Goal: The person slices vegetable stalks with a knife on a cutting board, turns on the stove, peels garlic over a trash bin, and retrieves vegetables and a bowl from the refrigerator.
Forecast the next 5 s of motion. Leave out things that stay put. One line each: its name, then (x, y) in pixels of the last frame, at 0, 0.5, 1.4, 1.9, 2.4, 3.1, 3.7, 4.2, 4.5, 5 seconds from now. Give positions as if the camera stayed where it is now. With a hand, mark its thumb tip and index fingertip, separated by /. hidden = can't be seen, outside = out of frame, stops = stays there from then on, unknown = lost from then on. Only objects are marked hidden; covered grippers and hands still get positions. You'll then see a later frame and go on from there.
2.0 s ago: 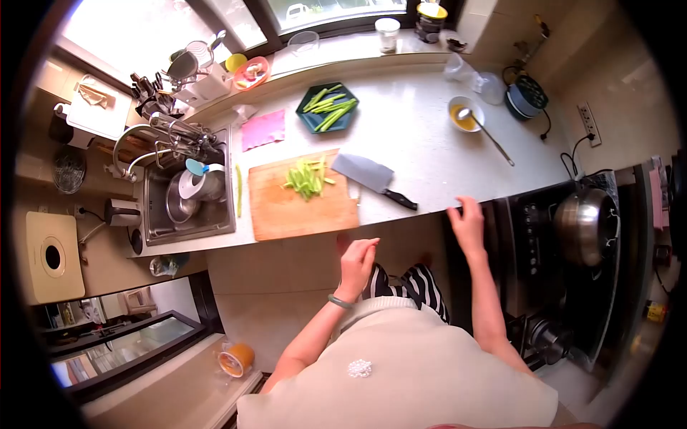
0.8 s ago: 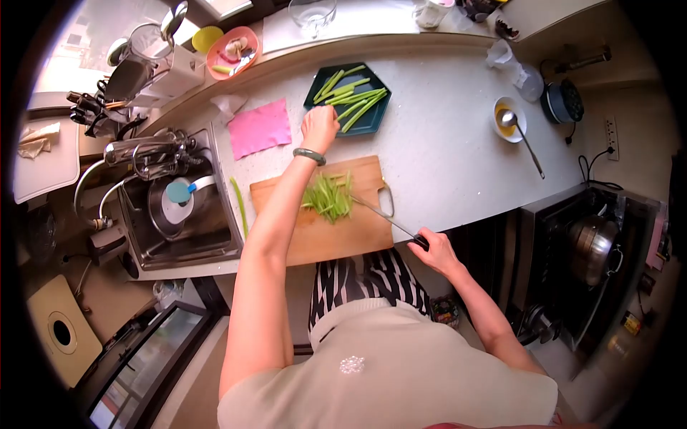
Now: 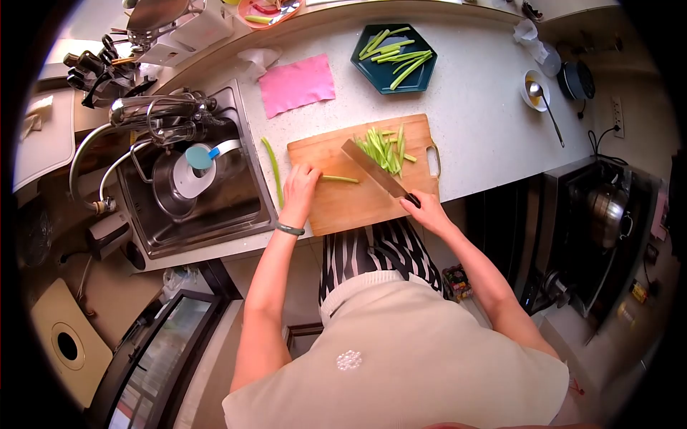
cleaver with black handle: (379, 174) (352, 184) (353, 178) (340, 177) (338, 181) (391, 162) (394, 173) (398, 180) (391, 180) (384, 179)
slender green vegetable stalk: (335, 178) (334, 174) (334, 173) (328, 174) (322, 172) hidden hidden hidden hidden hidden
medium green vegetable stalk: hidden hidden hidden hidden hidden hidden hidden hidden (387, 64) (335, 109)
left hand: (316, 177)/(316, 173) (334, 183)/(335, 178) (327, 181)/(327, 176) (323, 180)/(324, 174) (314, 178)/(315, 172) (349, 172)/(344, 161) (386, 67)/(389, 61) (385, 59)/(383, 53) (381, 67)/(376, 59) (328, 115)/(328, 109)
right hand: (402, 200)/(413, 205) (385, 209)/(399, 205) (382, 202)/(395, 202) (375, 200)/(386, 197) (372, 204)/(385, 203) (404, 202)/(411, 211) (399, 209)/(403, 214) (401, 215)/(407, 219) (398, 214)/(403, 216) (396, 212)/(404, 218)

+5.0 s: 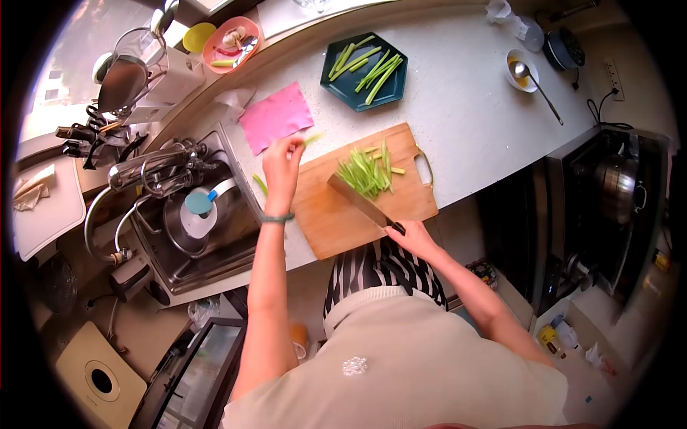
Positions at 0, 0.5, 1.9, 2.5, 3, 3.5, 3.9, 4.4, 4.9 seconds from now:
cleaver with black handle: (364, 204) (356, 205) (342, 210) (375, 188) (417, 174) (367, 201) (380, 194) (375, 195) (366, 198)
medium green vegetable stalk: (308, 140) (328, 200) (320, 199) hidden hidden hidden hidden hidden hidden
long green vegetable stalk: (355, 61) (355, 61) (355, 61) (355, 61) (355, 61) (355, 61) (360, 59) (342, 85) (333, 200)
left hand: (302, 148)/(301, 143) (314, 208)/(315, 201) (314, 203)/(312, 198) (334, 195)/(331, 192) (353, 185)/(348, 175) (305, 141)/(304, 132) (344, 71)/(341, 66) (313, 116)/(310, 114) (311, 203)/(312, 195)
right hand: (388, 229)/(399, 233) (381, 231)/(392, 233) (370, 228)/(383, 227) (392, 225)/(401, 232) (425, 210)/(433, 218) (390, 230)/(395, 231) (401, 223)/(408, 230) (396, 225)/(404, 229) (389, 227)/(401, 231)

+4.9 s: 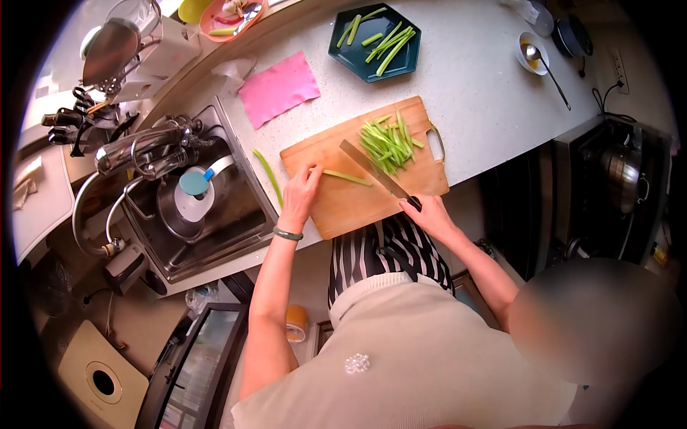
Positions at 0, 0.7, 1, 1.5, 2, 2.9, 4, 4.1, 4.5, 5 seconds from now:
cleaver with black handle: (378, 174) (362, 188) (363, 175) (361, 187) (349, 171) (339, 179) (378, 162) (395, 160) (374, 192) (393, 186)
long green vegetable stalk: (341, 176) (338, 174) (336, 173) (334, 173) (330, 172) (326, 170) hidden hidden hidden hidden
left hand: (318, 179)/(319, 170) (337, 184)/(340, 180) (342, 183)/(343, 179) (329, 178)/(331, 174) (329, 179)/(330, 175) (312, 177)/(313, 171) (333, 165)/(329, 152) (357, 163)/(355, 150) (320, 103)/(320, 96) (359, 36)/(353, 33)
right hand: (403, 204)/(415, 208) (395, 212)/(409, 208) (389, 199)/(400, 200) (387, 209)/(401, 207) (376, 198)/(388, 199) (367, 197)/(381, 198) (399, 200)/(408, 208) (409, 200)/(416, 209) (399, 217)/(405, 216) (413, 211)/(418, 210)

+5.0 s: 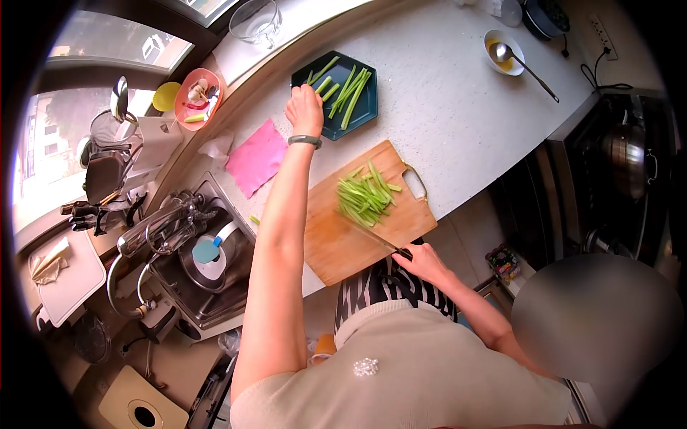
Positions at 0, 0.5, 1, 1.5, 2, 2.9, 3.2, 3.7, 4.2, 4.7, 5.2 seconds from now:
cleaver with black handle: (375, 235) (358, 223) (348, 234) (343, 240) (338, 225) (352, 212) (350, 235) (366, 231) (358, 223) (349, 243) (342, 239)
thick green vegetable stalk: (321, 87) (325, 227) (326, 227) (325, 228) (318, 227) hidden hidden hidden hidden hidden hidden
short green vegetable stalk: (331, 92) (331, 92) (331, 92) (331, 92) (331, 92) (331, 92) (331, 92) (331, 92) (302, 203) (326, 227) (328, 227)
left hand: (316, 95)/(309, 93) (315, 236)/(313, 230) (314, 233)/(312, 228) (315, 234)/(314, 231) (316, 234)/(314, 231) (315, 228)/(311, 225) (294, 224)/(291, 219) (324, 100)/(321, 92) (295, 210)/(295, 204) (314, 238)/(314, 233) (316, 235)/(315, 232)
right hand: (396, 256)/(403, 252) (383, 251)/(394, 252) (373, 254)/(388, 250) (369, 258)/(383, 253) (362, 250)/(375, 252) (373, 246)/(385, 253) (375, 261)/(386, 263) (386, 254)/(395, 254) (383, 253)/(392, 255) (368, 260)/(381, 259) (369, 255)/(383, 251)

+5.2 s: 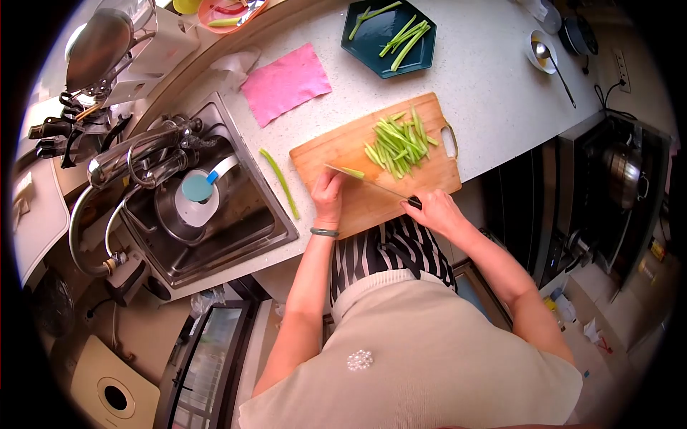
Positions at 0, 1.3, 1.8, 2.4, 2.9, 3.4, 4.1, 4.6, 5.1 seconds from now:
cleaver with black handle: (375, 186) (401, 182) (395, 178) (391, 186) (389, 191) (380, 193) (383, 193) (366, 177) (378, 191)
long thick green vegetable stalk: (409, 46) (411, 44) (366, 88) (349, 173) (347, 176) (347, 177) (344, 175) stops
left hand: (340, 178)/(341, 174) (409, 63)/(402, 52) (356, 111)/(354, 103) (340, 192)/(347, 179) (354, 189)/(358, 181) (352, 187)/(354, 181) (353, 188)/(357, 181) (352, 186)/(355, 183) (336, 186)/(339, 177)
right hand: (405, 205)/(418, 203) (422, 209)/(426, 211) (421, 208)/(427, 212) (415, 214)/(427, 217) (414, 213)/(427, 213) (413, 216)/(426, 214) (409, 213)/(420, 212) (394, 201)/(405, 203) (403, 211)/(416, 211)

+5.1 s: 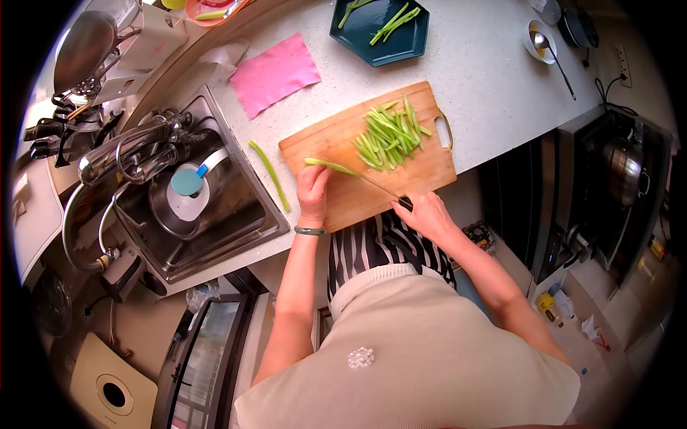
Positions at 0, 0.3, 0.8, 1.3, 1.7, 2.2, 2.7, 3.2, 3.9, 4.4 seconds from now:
cleaver with black handle: (368, 182) (357, 182) (358, 161) (345, 179) (351, 158) (348, 179) (336, 169) (375, 174) (370, 180) (375, 173)
long thick green vegetable stalk: (330, 165) (329, 166) (325, 165) (323, 166) (318, 164) (316, 163) (307, 162) hidden hidden hidden
small green vegetable stalk: (345, 17) (345, 17) (345, 17) (345, 17) (345, 17) (345, 17) (345, 17) (345, 17) (348, 13) (328, 40)
left hand: (325, 177)/(328, 168) (325, 174)/(326, 168) (326, 174)/(328, 168) (314, 171)/(315, 165) (318, 172)/(319, 166) (308, 169)/(308, 163) (307, 170)/(308, 164) (326, 161)/(324, 155) (358, 20)/(358, 15) (338, 52)/(330, 49)
right hand: (394, 203)/(408, 203) (390, 207)/(404, 206) (384, 194)/(396, 199) (377, 205)/(392, 203) (378, 191)/(390, 199) (379, 206)/(392, 205) (366, 196)/(377, 197) (399, 208)/(408, 213) (395, 209)/(404, 213) (400, 203)/(408, 207)

